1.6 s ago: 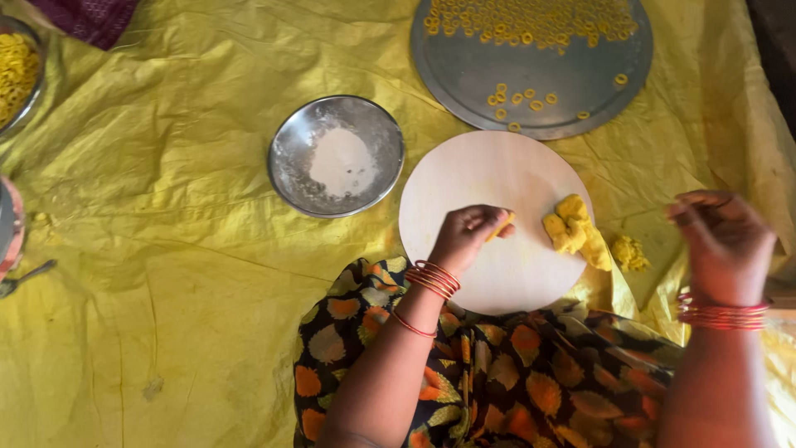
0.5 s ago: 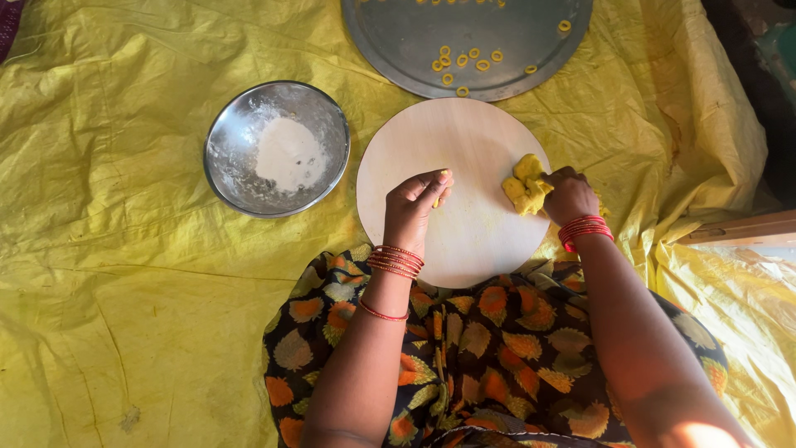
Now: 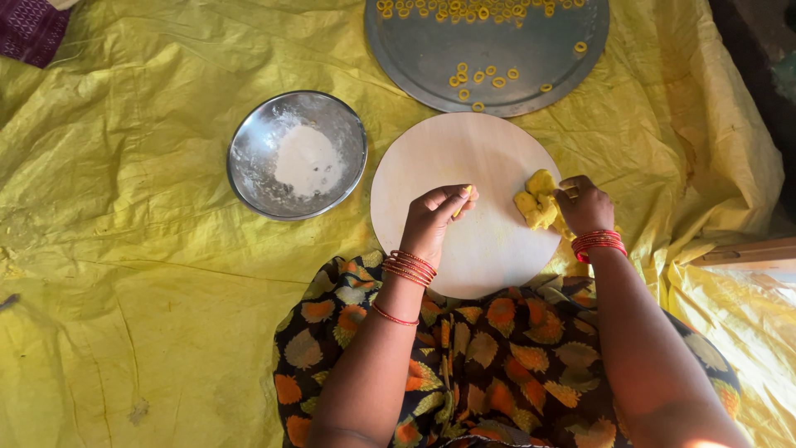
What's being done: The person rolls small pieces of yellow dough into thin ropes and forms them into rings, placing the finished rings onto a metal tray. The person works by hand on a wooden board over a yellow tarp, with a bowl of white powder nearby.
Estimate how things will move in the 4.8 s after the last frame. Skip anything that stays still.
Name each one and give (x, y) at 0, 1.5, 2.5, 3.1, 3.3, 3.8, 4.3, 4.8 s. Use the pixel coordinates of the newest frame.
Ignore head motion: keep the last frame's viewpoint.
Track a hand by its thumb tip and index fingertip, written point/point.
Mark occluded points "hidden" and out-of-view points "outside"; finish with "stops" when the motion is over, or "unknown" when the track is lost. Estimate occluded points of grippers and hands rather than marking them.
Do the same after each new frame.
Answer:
small yellow dough piece (rope shaped into a ring): (461, 203) (483, 205) (502, 201) (497, 214) (497, 218) (495, 227) stops
left hand: (464, 193)/(472, 193) (475, 193)/(481, 189) (478, 196)/(480, 192) (484, 201)/(488, 196) (485, 204)/(487, 201) (492, 219)/(494, 201) stops
right hand: (556, 192)/(565, 186) (488, 224)/(484, 212) (528, 205)/(525, 196) (516, 213)/(529, 186) (512, 214)/(529, 185) (504, 219)/(523, 186) (503, 229)/(523, 188) (506, 230)/(528, 185)

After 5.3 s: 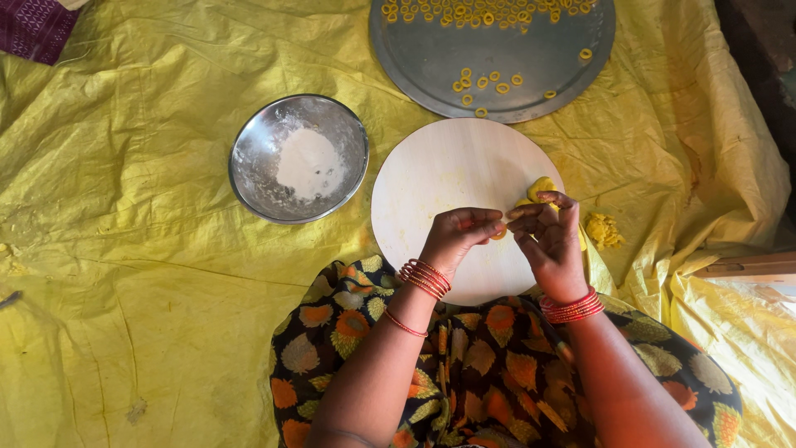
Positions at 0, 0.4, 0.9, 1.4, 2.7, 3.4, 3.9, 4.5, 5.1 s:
small yellow dough piece (rope shaped into a ring): (499, 231) (491, 227) (494, 231) (499, 226) (496, 228) (452, 216) hidden hidden hidden
knobbly lump of yellow dough: (525, 208) (525, 208) (525, 208) (525, 208) (525, 208) (525, 208) (525, 208) (548, 223) (538, 227)
left hand: (497, 226)/(498, 218) (492, 220)/(495, 215) (494, 216)/(497, 220) (495, 224)/(496, 215) (499, 233)/(496, 219) (452, 204)/(453, 205) (466, 108)/(434, 111) (435, 204)/(427, 185) (468, 214)/(467, 200)
right hand: (518, 237)/(536, 198) (509, 235)/(516, 208) (502, 236)/(506, 224) (505, 232)/(507, 221) (508, 231)/(506, 222) (564, 198)/(562, 191) (630, 191)/(629, 185) (552, 217)/(561, 207) (549, 224)/(560, 205)

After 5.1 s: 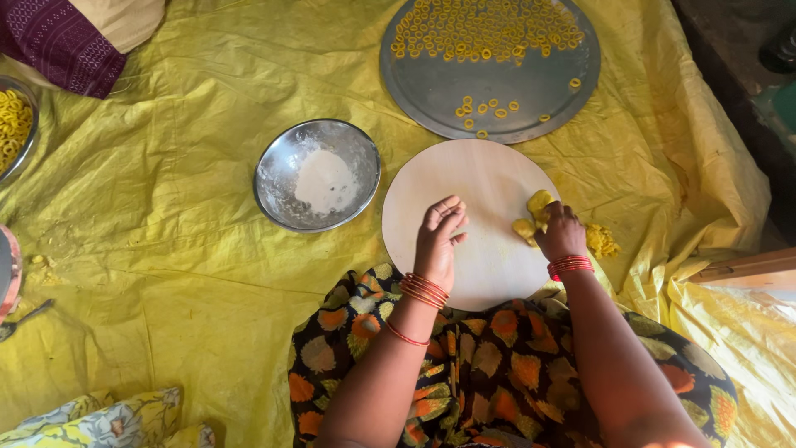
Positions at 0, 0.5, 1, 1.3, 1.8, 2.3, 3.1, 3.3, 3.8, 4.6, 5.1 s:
small yellow dough piece (thin rope): hidden hidden (515, 221) (573, 195) (526, 212) (505, 227) (451, 218) (430, 209) (453, 220) (433, 207) (447, 225)
knobbly lump of yellow dough: (526, 231) (504, 239) (498, 253) (506, 255) (538, 250) (538, 250) (538, 250) (535, 246) (521, 248) (529, 235) (529, 237)
left hand: (459, 211)/(458, 201) (513, 261)/(488, 209) (502, 244)/(503, 249) (506, 224)/(500, 237) (518, 214)/(525, 217) (489, 233)/(491, 226) (449, 209)/(455, 202) (425, 199)/(434, 190) (455, 210)/(461, 196) (440, 205)/(446, 178) (445, 227)/(462, 190)
right hand: (538, 232)/(547, 215) (520, 234)/(523, 222) (524, 220)/(524, 210) (566, 196)/(572, 189) (526, 216)/(525, 206) (512, 233)/(506, 222) (562, 225)/(573, 216) (539, 227)/(553, 229) (518, 254)/(532, 230) (526, 237)/(554, 196) (516, 224)/(529, 196)

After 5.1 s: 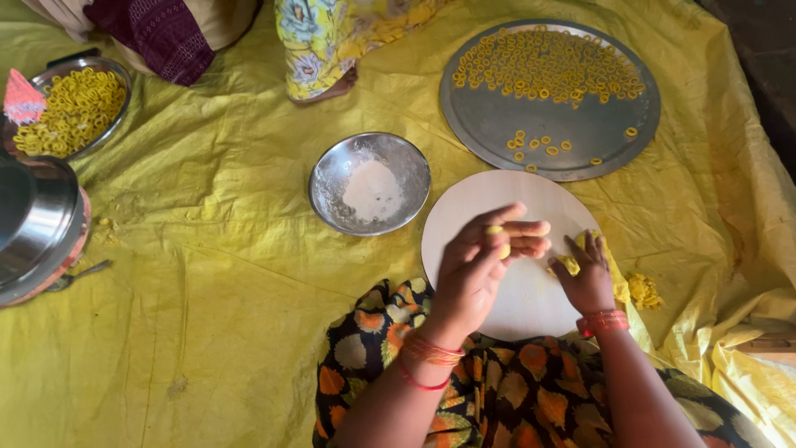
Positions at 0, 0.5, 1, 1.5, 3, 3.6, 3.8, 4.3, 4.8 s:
small yellow dough piece (thin rope): (499, 241) (537, 264) hidden hidden (532, 268) (501, 247) (492, 240) (500, 242) (500, 243)
left hand: (497, 242)/(517, 212) (534, 256)/(527, 226) (554, 297)/(569, 245) (492, 251)/(500, 202) (531, 269)/(533, 259) (513, 256)/(515, 250) (488, 238)/(492, 233) (495, 241)/(499, 237) (495, 236)/(504, 237)
right hand: (553, 262)/(569, 236) (539, 275)/(540, 258) (558, 276)/(592, 229) (552, 333)/(533, 265) (538, 276)/(552, 252) (585, 257)/(593, 240) (622, 254)/(617, 247) (562, 279)/(569, 275) (559, 278)/(571, 260)

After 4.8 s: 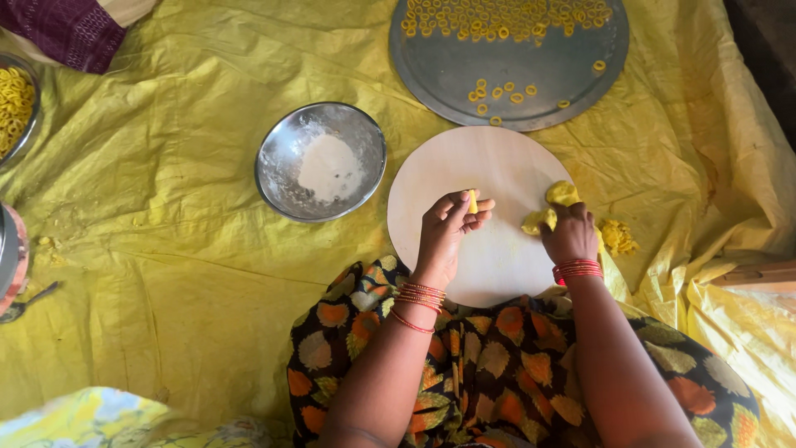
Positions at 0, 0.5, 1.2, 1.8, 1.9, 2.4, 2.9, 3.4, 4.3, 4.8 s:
small yellow dough piece (thin rope): (473, 202) (511, 214) (491, 232) (443, 240) (477, 239) (460, 234) (488, 222) (512, 231) (472, 233) (510, 228)
left hand: (466, 194)/(477, 194) (503, 215)/(507, 221) (456, 220)/(474, 170) (394, 203)/(411, 158) (431, 219)/(448, 169) (416, 204)/(414, 153) (462, 213)/(461, 164) (483, 223)/(500, 190) (397, 195)/(451, 159) (492, 223)/(498, 210)
right hand: (542, 223)/(554, 202) (511, 226)/(514, 206) (491, 277)/(506, 200) (461, 326)/(456, 246) (495, 305)/(490, 225) (500, 309)/(475, 239) (515, 262)/(492, 188) (519, 240)/(513, 184) (494, 246)/(498, 223) (511, 235)/(514, 221)

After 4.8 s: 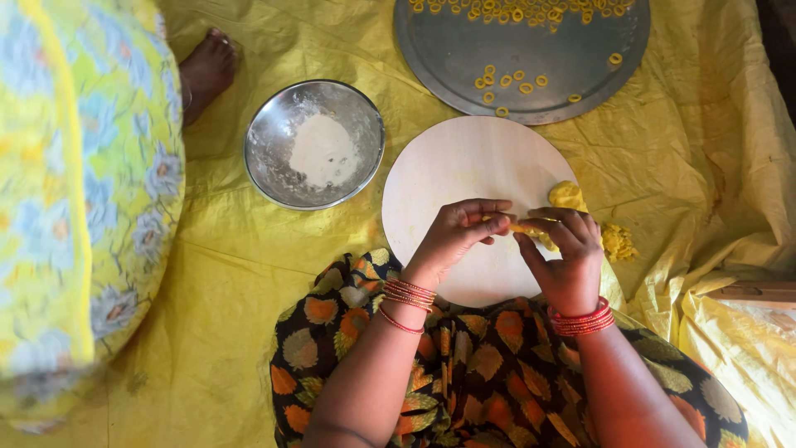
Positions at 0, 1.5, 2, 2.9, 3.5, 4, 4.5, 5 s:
small yellow dough piece (thin rope): (520, 229) (482, 204) (482, 202) (482, 198) (520, 205) (478, 232) (500, 227) (496, 230)
knobbly lump of yellow dough: (540, 236) (540, 236) (543, 225) (552, 224) stops
left hand: (501, 221)/(508, 208) (473, 189)/(488, 190) (491, 195)/(483, 192) (484, 187)/(485, 183) (510, 206)/(517, 196) (448, 188)/(476, 151) (455, 215)/(478, 167) (450, 209)/(482, 171)
right hand: (521, 236)/(526, 222) (583, 210)/(594, 207) (558, 215)/(566, 224) (571, 204)/(596, 203) (514, 227)/(524, 207) (480, 254)/(479, 231) (498, 268)/(513, 198) (492, 274)/(502, 202)

